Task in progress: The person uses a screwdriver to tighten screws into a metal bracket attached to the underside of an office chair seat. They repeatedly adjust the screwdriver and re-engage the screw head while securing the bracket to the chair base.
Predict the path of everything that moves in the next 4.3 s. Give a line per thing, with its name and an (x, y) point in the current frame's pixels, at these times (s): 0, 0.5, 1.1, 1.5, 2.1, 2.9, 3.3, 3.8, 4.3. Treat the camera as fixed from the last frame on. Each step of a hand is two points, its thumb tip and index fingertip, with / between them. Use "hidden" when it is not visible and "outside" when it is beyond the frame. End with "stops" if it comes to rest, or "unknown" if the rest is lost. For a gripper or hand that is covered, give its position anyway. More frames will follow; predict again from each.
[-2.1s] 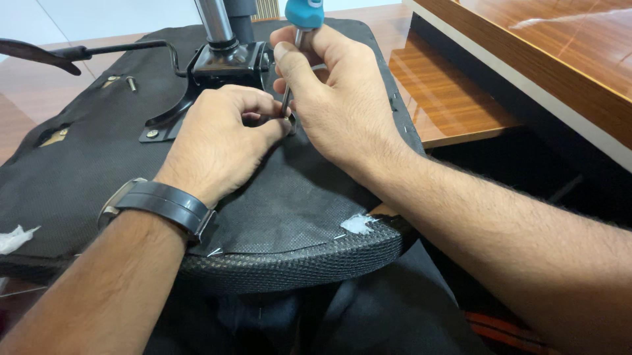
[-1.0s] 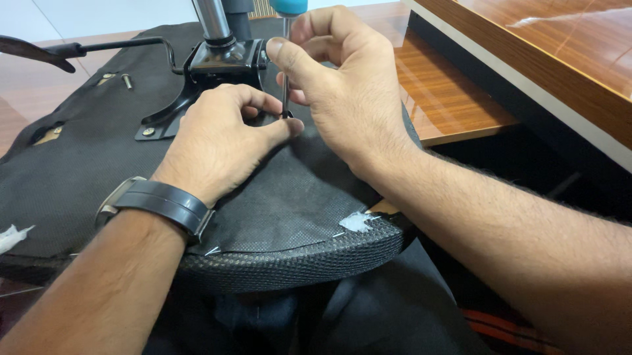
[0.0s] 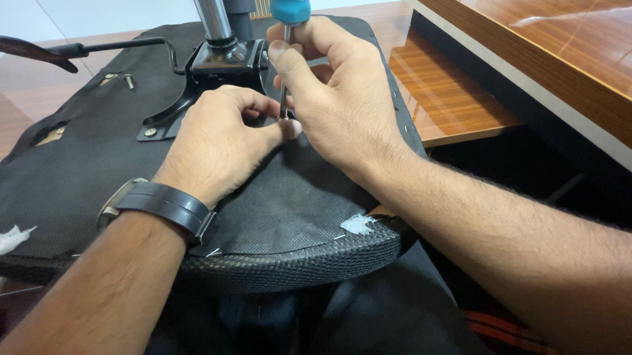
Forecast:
teal-handled screwdriver: (289, 24) (299, 16) (284, 19) (299, 18) (308, 19) (299, 36) (295, 38) (274, 47) (289, 37)
silver screw: (283, 118) (282, 115) (283, 114) (285, 117) (283, 118) hidden hidden hidden (247, 119)
left hand: (292, 130)/(281, 123) (296, 126)/(277, 110) (294, 126)/(272, 123) (288, 130)/(281, 133) (286, 131)/(281, 113) (246, 83)/(253, 92) (248, 88)/(254, 101) (282, 133)/(272, 120) (284, 122)/(275, 128)
right hand: (277, 51)/(271, 43) (291, 49)/(288, 42) (283, 43)/(279, 48) (297, 37)/(287, 40) (293, 37)/(289, 38) (288, 53)/(286, 57) (285, 58)/(282, 67) (267, 67)/(274, 66) (288, 62)/(282, 68)

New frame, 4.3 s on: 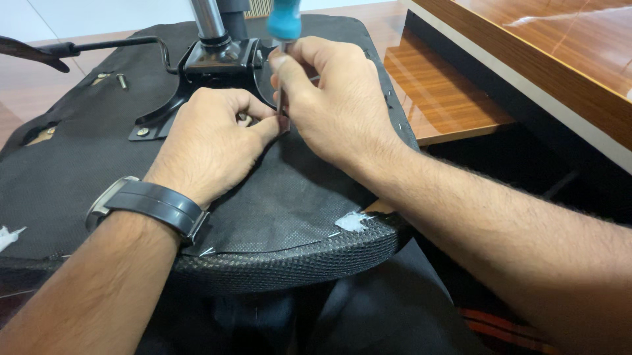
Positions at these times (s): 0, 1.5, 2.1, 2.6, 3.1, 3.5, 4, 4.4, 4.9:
teal-handled screwdriver: (283, 38) (268, 42) (268, 56) (277, 41) (263, 50) (257, 46) (271, 42) (265, 47) (263, 48)
left hand: (280, 123)/(271, 129) (275, 135)/(272, 117) (283, 128)/(272, 123) (283, 134)/(277, 126) (275, 128)/(273, 130) stops
right hand: (283, 63)/(277, 69) (271, 66)/(267, 66) (266, 83)/(263, 83) (277, 66)/(272, 59) (262, 79)/(266, 72) (262, 79)/(258, 69) (274, 73)/(263, 68) (266, 81)/(276, 72) (268, 73)/(260, 69)

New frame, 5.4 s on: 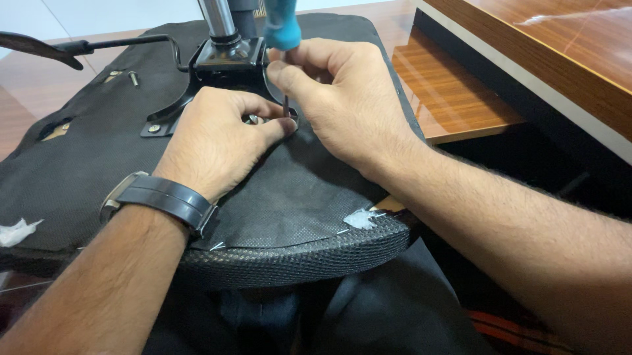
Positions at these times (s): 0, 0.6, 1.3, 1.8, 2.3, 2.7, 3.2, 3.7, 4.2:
teal-handled screwdriver: (283, 44) (281, 40) (278, 67) (272, 66) (258, 79) (251, 81) (200, 84) (251, 83) (263, 81)
silver screw: (252, 120) (225, 106) (225, 109) (224, 110) (228, 111) (226, 112) hidden hidden hidden
left hand: (289, 130)/(283, 122) (276, 124)/(245, 112) (258, 110)/(256, 105) (251, 112)/(257, 114) (259, 111)/(254, 113) (247, 116)/(251, 118) (261, 100)/(247, 51) (260, 116)/(256, 116) (264, 122)/(240, 120)
right hand: (276, 68)/(271, 65) (275, 68)/(270, 60) (262, 88)/(265, 86) (255, 85)/(269, 94) (242, 94)/(252, 96) (237, 97)/(255, 73) (185, 139)/(210, 53) (242, 103)/(241, 59) (237, 112)/(255, 64)

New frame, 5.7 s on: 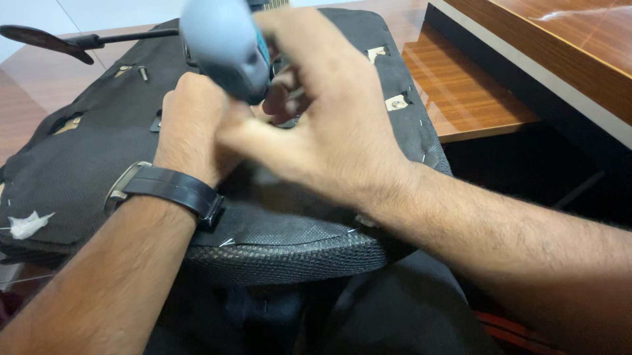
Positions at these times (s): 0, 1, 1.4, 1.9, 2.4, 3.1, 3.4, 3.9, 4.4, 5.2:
teal-handled screwdriver: (244, 77) (304, 35) (342, 21) (362, 27) (365, 22) (362, 25) (361, 26) (360, 25) (361, 17) (338, 8)
silver screw: hidden (206, 74) (262, 75) (280, 84) (270, 71) (297, 109) stops
left hand: (264, 115)/(245, 106) (220, 76)/(213, 50) (270, 85)/(270, 58) (289, 82)/(294, 85) (285, 71)/(289, 70) (295, 117)/(296, 105) (294, 117)/(299, 101) (297, 126)/(296, 100) (297, 122)/(291, 111) (297, 119)/(287, 104)
right hand: (235, 103)/(242, 43) (286, 52)/(297, 43) (310, 4)/outside outside outside (333, 2)/outside outside/(344, 1) (331, 2)/(344, 10) (339, 4)/outside outside/(312, 19)

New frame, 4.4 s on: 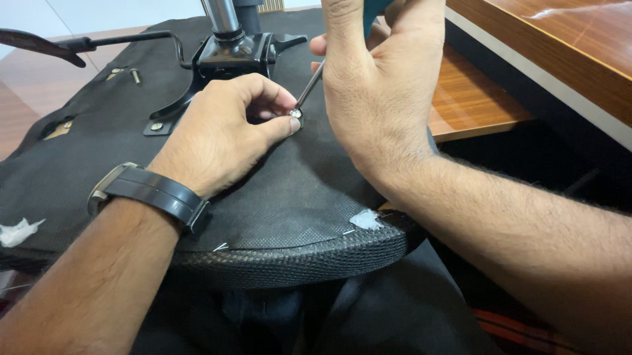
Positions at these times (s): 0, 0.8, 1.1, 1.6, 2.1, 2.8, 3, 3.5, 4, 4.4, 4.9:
teal-handled screwdriver: (359, 20) (336, 10) (304, 13) (319, 16) (318, 20) (309, 23) (298, 28) (306, 23) (264, 21) (269, 23) (259, 24)
left hand: (295, 125)/(289, 114) (295, 122)/(285, 107) (289, 116)/(288, 106) (287, 120)/(287, 111) (289, 117)/(286, 112) (294, 122)/(288, 112) (291, 120)/(284, 105) (288, 120)/(279, 106) (286, 113)/(285, 106) (291, 113)/(289, 102) (280, 110)/(288, 105)
right hand: (338, 6)/outside outside/(310, 21) (276, 29)/(289, 74) (286, 37)/(283, 69) (289, 48)/(293, 71) (282, 60)/(302, 75) (275, 66)/(301, 79) (274, 58)/(301, 79) (281, 76)/(280, 67) (279, 75)/(286, 73) (271, 72)/(260, 41)

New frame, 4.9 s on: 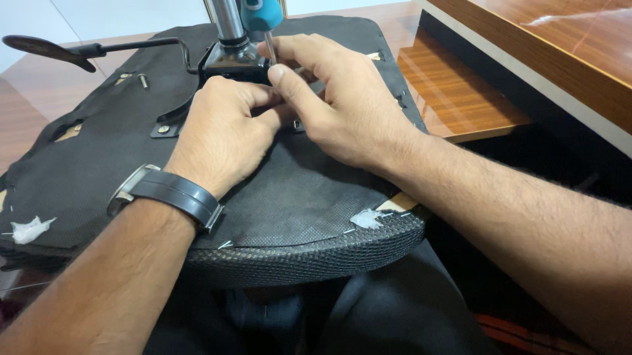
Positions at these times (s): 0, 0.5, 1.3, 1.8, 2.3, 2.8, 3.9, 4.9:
teal-handled screwdriver: (265, 27) (275, 17) (234, 60) (268, 65) (327, 13) (315, 22) (285, 38) (285, 43)
silver screw: (297, 123) (294, 122) hidden hidden (292, 109) (292, 115) (297, 120) (297, 121)
left hand: (283, 110)/(291, 105) (289, 111)/(295, 101) (273, 114)/(270, 125) (287, 121)/(287, 105) (293, 117)/(279, 68) (295, 123)/(275, 70) (295, 109)/(288, 106) (295, 114)/(288, 109)
right hand: (276, 73)/(265, 43) (279, 63)/(284, 62) (258, 95)/(260, 86) (273, 89)/(291, 89) (300, 42)/(305, 51) (293, 54)/(301, 59) (273, 72)/(300, 79) (268, 76)/(296, 75)

